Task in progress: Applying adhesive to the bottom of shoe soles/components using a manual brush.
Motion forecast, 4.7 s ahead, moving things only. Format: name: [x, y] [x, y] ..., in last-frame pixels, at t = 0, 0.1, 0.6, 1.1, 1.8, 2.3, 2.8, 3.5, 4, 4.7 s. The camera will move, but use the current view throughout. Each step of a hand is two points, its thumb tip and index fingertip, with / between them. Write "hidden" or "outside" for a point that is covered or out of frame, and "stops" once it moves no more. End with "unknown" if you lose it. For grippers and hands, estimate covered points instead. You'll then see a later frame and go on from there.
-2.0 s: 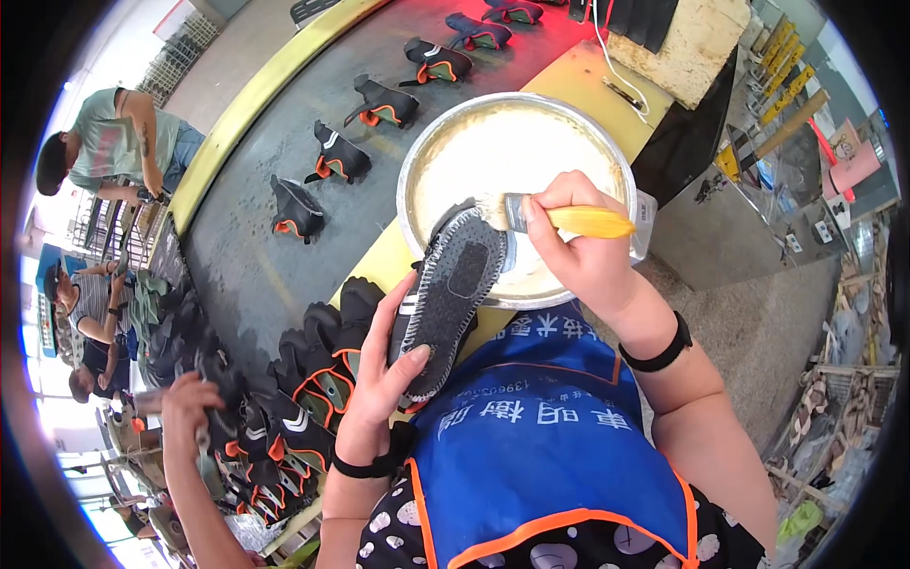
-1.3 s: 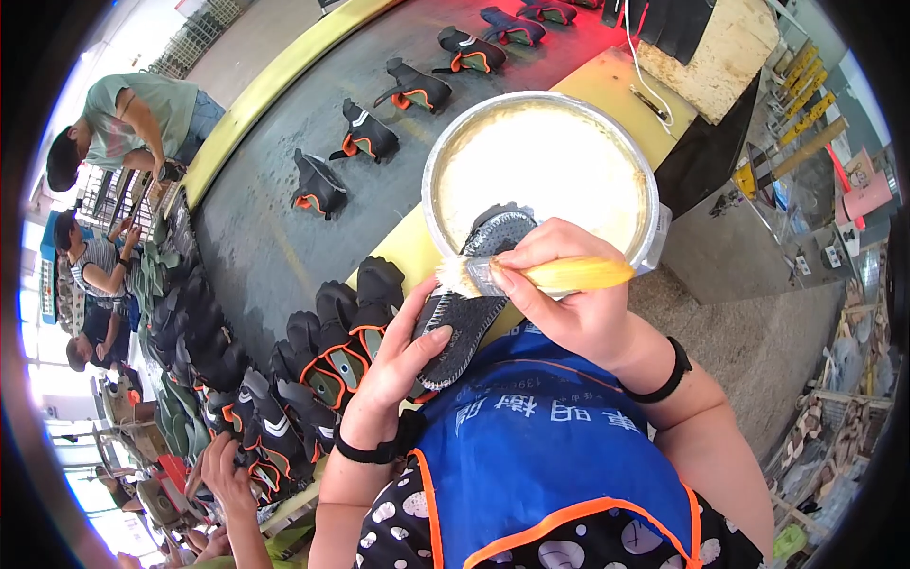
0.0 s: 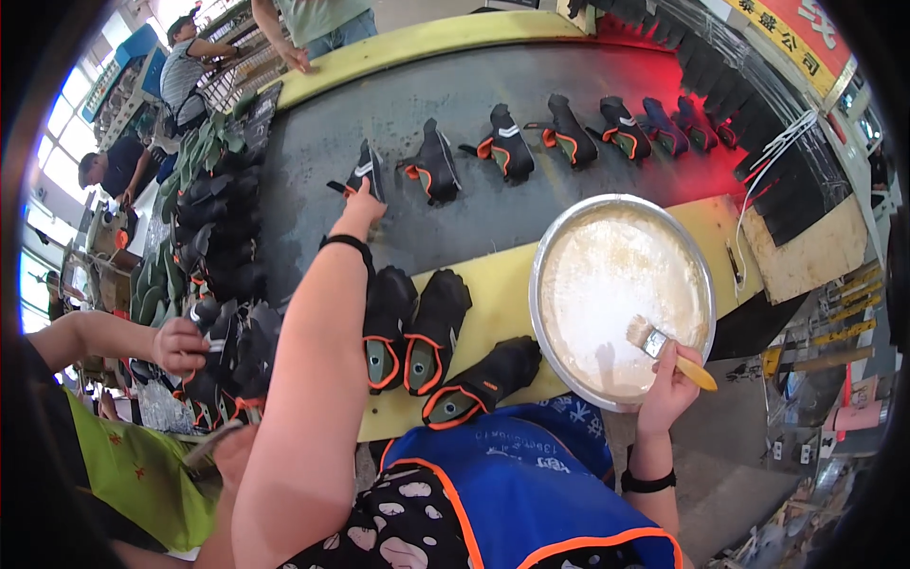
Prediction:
yellow-handled glue brush: [671, 354] [672, 353] [678, 356] [678, 355] [685, 348] [641, 323] [664, 362] [645, 362] [650, 356] [656, 354]
black shoe upper with orange trim: [367, 171] [389, 180] stops
black shoe upper with orange trim: [483, 381] [483, 381] [483, 381] [498, 378] [503, 369] [457, 384] [541, 381] [543, 398] [547, 384] [563, 376]
left hand: [387, 205]/[370, 183] [400, 199]/[382, 189] [511, 387]/[479, 357] [478, 398]/[465, 328] [488, 415]/[496, 354] [418, 404]/[459, 382] [511, 392]/[525, 347] [502, 401]/[525, 357] [502, 404]/[520, 345] [512, 410]/[524, 332]
right hand: [669, 347]/[668, 346] [673, 346]/[671, 347] [683, 348]/[678, 349] [683, 348]/[679, 349] [688, 342]/[684, 342] [633, 323]/[641, 322] [640, 363]/[653, 353] [623, 360]/[633, 353] [638, 341]/[645, 357] [639, 341]/[645, 361]

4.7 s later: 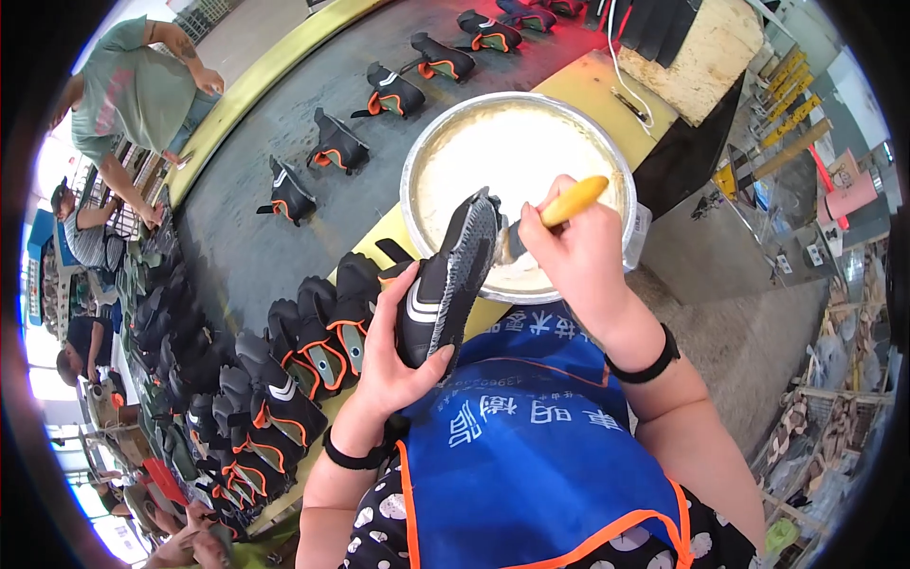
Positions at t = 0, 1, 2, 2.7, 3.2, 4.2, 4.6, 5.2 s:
yellow-handled glue brush: [552, 215] [556, 255] [593, 230] [577, 243] [603, 204] [565, 186] [544, 214] [546, 225]
black shoe upper with orange trim: [449, 284] [347, 276] [219, 263] [260, 220] stops
black shoe upper with orange trim: hidden hidden hidden [176, 369] [144, 351] [407, 348] [422, 333] [428, 329]
left hand: [444, 345]/[413, 266] [349, 301]/[385, 266] [260, 245]/[256, 248] [178, 402]/[170, 387] [145, 393]/[138, 373] [362, 314]/[412, 309] [394, 297]/[430, 292] [400, 299]/[433, 290]
right hand: [523, 212]/[545, 228] [533, 251]/[546, 258] [591, 220]/[595, 231] [564, 233]/[573, 242] [593, 189]/[599, 195] [530, 195]/[540, 186] [528, 218]/[533, 207] [517, 241]/[518, 227]

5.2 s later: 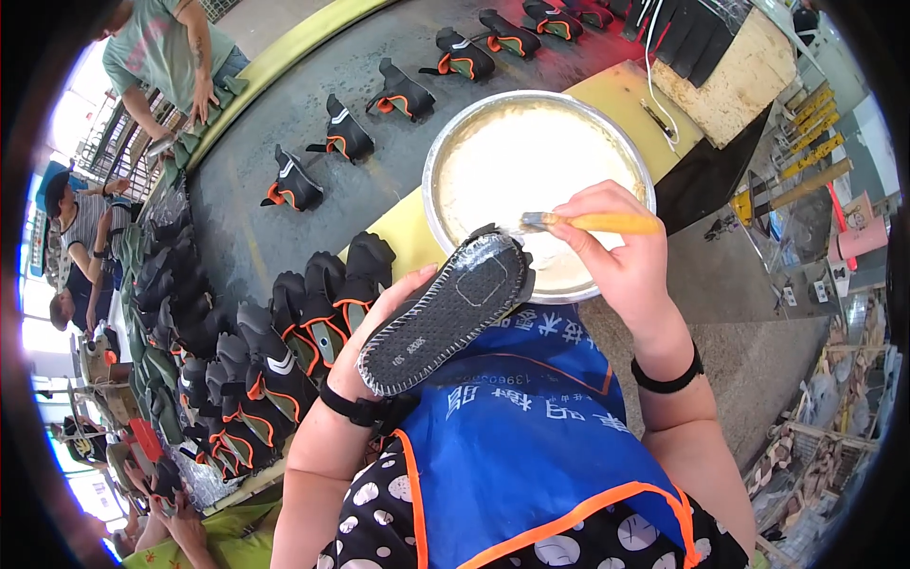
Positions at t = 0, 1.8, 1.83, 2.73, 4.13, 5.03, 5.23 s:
yellow-handled glue brush: [583, 222] [585, 183] [591, 185] [540, 203] [617, 222] [609, 226] [610, 225]
black shoe upper with orange trim: [445, 312] [449, 320] [448, 316] [453, 329] [278, 188] stops
black shoe upper with orange trim: [365, 280] [365, 280] [365, 280] [365, 280] [365, 280] [373, 253] [383, 273]
left hand: [421, 277]/[454, 273] [412, 294]/[454, 282] [409, 293]/[452, 281] [413, 419]/[427, 350] [332, 212]/[319, 215] [398, 311]/[394, 288] [408, 318]/[403, 299]
right hand: [552, 234]/[555, 220] [544, 179]/[555, 185] [547, 181]/[556, 183] [537, 188]/[528, 186] [626, 214]/[620, 214] [614, 218]/[610, 221] [614, 219]/[610, 222]

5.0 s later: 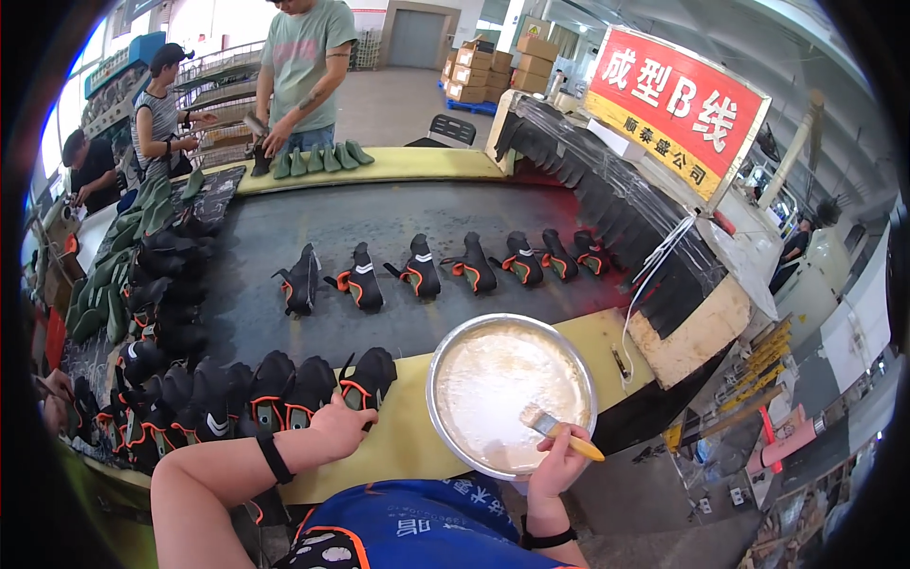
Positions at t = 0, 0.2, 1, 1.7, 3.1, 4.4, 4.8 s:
yellow-handled glue brush: [560, 432] [561, 433] [565, 416] [537, 404] [547, 411] [522, 427] [509, 449]
black shoe upper with orange trim: [365, 384] [369, 404] [376, 431] [401, 431] [429, 432] [430, 442] [435, 432]
left hand: [366, 437]/[369, 419] [375, 446]/[377, 431] [374, 472]/[353, 413] [368, 454]/[382, 417] [404, 449]/[420, 413] [401, 467]/[418, 421] [412, 466]/[417, 410]
right hand: [566, 428]/[562, 429] [565, 429]/[561, 430] [579, 416]/[570, 407] [522, 406]/[534, 401] [536, 412]/[543, 406] [505, 417]/[514, 422] [494, 431]/[499, 443]

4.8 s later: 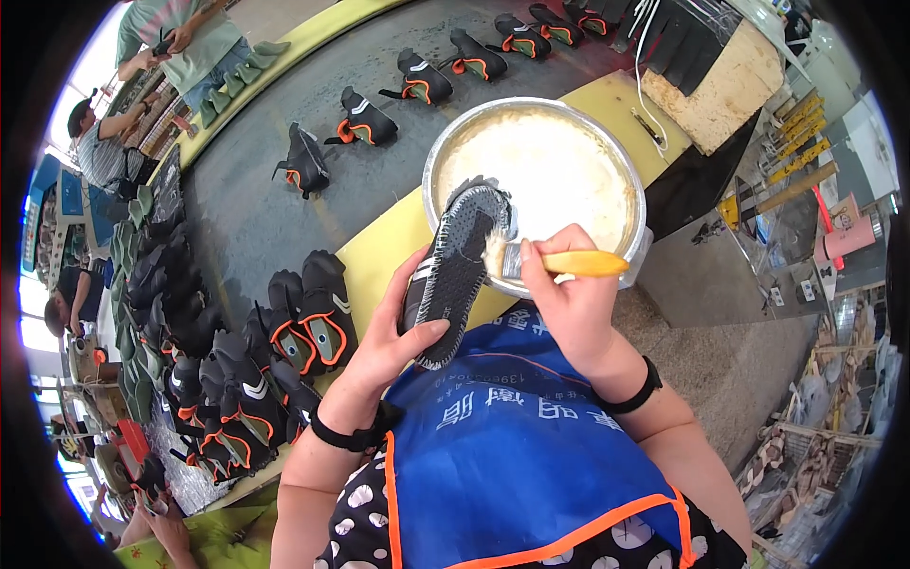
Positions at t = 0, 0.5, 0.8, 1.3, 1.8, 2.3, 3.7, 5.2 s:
yellow-handled glue brush: [555, 262] [585, 204] [574, 224] [541, 276] [594, 243] [593, 245] [593, 238] [575, 207]
black shoe upper with orange trim: [456, 273] [467, 280] [463, 283] [451, 270] [267, 205] [276, 204] [296, 179] [296, 179]
black shoe upper with orange trim: hidden hidden hidden hidden hidden hidden [156, 309] [399, 294]
left hand: [446, 327]/[430, 252] [451, 346]/[443, 260] [447, 336]/[437, 257] [428, 313]/[424, 258] [258, 200]/[271, 204] [280, 208]/[264, 204] [144, 303]/[140, 312] [407, 323]/[361, 278]
right hand: [526, 245]/[540, 258] [556, 192]/[571, 205] [552, 214]/[566, 227] [523, 268]/[539, 278] [585, 235]/[590, 241] [585, 239]/[591, 246] [587, 228]/[591, 236] [541, 209]/[551, 202]

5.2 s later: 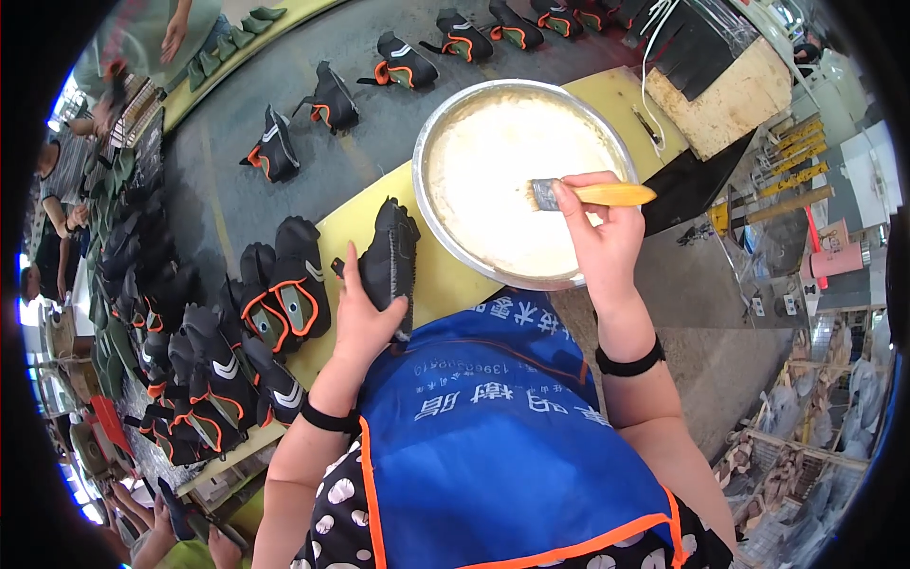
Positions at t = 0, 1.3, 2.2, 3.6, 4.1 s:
yellow-handled glue brush: [589, 195] [567, 234] [562, 234] [547, 232] [564, 204]
black shoe upper with orange trim: [388, 267] [455, 300] [438, 257] hidden [438, 286]
left hand: [395, 299]/[349, 249] [412, 313]/[447, 261] [419, 311]/[410, 227] unknown
right hand: [555, 192]/[564, 187] [541, 233]/[549, 225] [537, 220]/[550, 234] [522, 242]/[520, 224] [535, 211]/[543, 208]

